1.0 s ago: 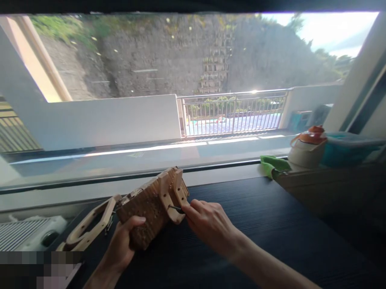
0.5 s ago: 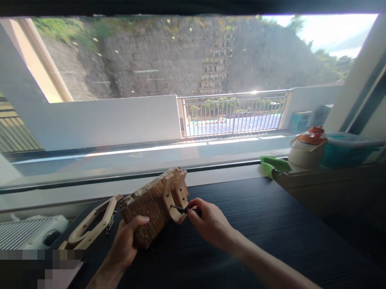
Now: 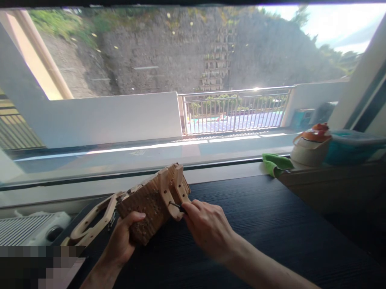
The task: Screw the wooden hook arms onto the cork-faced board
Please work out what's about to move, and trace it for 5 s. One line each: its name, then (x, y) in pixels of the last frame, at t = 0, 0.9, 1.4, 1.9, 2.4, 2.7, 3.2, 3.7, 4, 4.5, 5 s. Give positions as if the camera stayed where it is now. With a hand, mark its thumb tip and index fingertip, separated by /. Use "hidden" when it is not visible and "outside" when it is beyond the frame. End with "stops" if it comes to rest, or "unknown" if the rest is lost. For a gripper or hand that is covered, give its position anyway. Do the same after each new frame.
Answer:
cork-faced board with wooden hook arms: (152, 204) (153, 206) (152, 204) (154, 204) (150, 201) (150, 201) (149, 201) (146, 201) (145, 201) (149, 204) (150, 205)
left hand: (146, 215)/(144, 199) (149, 216)/(146, 197) (146, 215)/(144, 197) (151, 216)/(148, 199) (149, 215)/(144, 198) (148, 213)/(145, 198) (146, 214)/(141, 195) (142, 210)/(140, 196) (140, 211)/(138, 196) (143, 211)/(144, 198) (145, 212)/(143, 197)
right hand: (187, 216)/(184, 216) (188, 209)/(186, 210) (186, 217)/(179, 214) (191, 215)/(184, 204) (188, 211)/(182, 210) (195, 215)/(185, 202) (187, 213)/(183, 210) (194, 215)/(189, 209) (191, 210)/(185, 205) (188, 214)/(183, 210) (188, 215)/(184, 210)

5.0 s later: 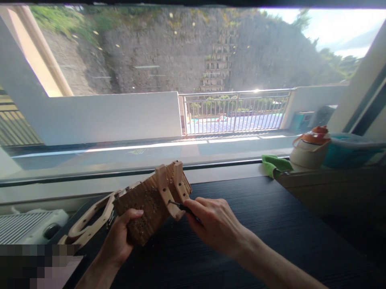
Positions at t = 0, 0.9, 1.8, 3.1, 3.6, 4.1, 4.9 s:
right hand: (188, 214)/(184, 209) (189, 216)/(183, 215) (190, 212)/(186, 211) (189, 213)/(184, 210) (191, 211)/(189, 200) (187, 208)/(184, 208) (190, 201)/(187, 206)

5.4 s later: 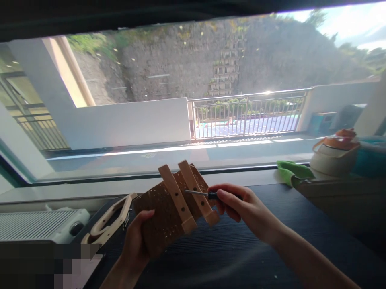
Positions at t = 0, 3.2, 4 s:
cork-faced board with wooden hook arms: (171, 209) (204, 263) (203, 261)
black-handled screwdriver: (210, 195) (198, 257) (206, 243)
left hand: (157, 211)/(163, 203) (201, 287)/(214, 268) (205, 284)/(215, 259)
right hand: (217, 192)/(207, 192) (207, 253)/(211, 268) (202, 243)/(207, 243)

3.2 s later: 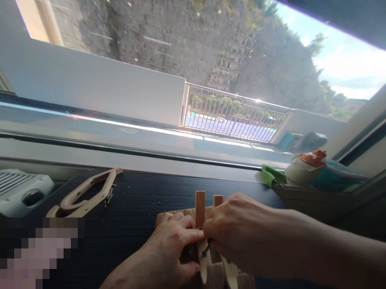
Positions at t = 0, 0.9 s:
black-handled screwdriver: (209, 243) (217, 231)
left hand: (198, 269)/(213, 252) (203, 266)/(213, 244)
right hand: (219, 240)/(223, 254) (215, 230)/(217, 231)

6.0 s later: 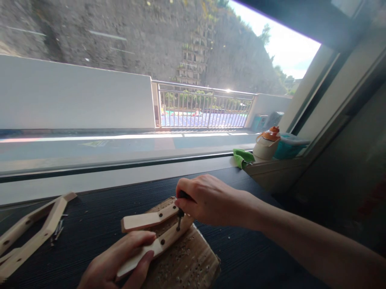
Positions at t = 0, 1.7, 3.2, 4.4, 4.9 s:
right hand: (177, 202)/(180, 201) (172, 198)/(184, 195) (177, 203)/(182, 200) (172, 207)/(181, 207) (177, 208)/(181, 211)

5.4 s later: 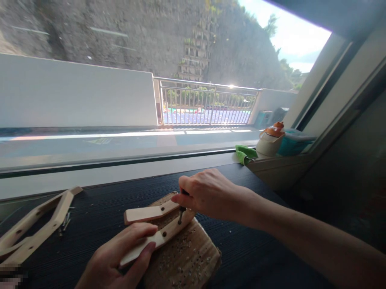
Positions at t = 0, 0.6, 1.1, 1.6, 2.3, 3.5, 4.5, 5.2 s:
black-handled screwdriver: (183, 206) (183, 204) (178, 204) (183, 203) (210, 172) (207, 193) stops
left hand: (155, 245)/(157, 230) (154, 247)/(156, 230) (152, 249)/(154, 230) (154, 245)/(156, 231) (147, 248)/(148, 226) (51, 235)/(66, 234) (55, 237)/(65, 239) (103, 214)/(112, 199)
right hand: (174, 198)/(188, 195) (174, 196)/(185, 192) (174, 205)/(179, 201) (176, 205)/(179, 200) (213, 159)/(217, 169) (212, 191)/(209, 192) stops

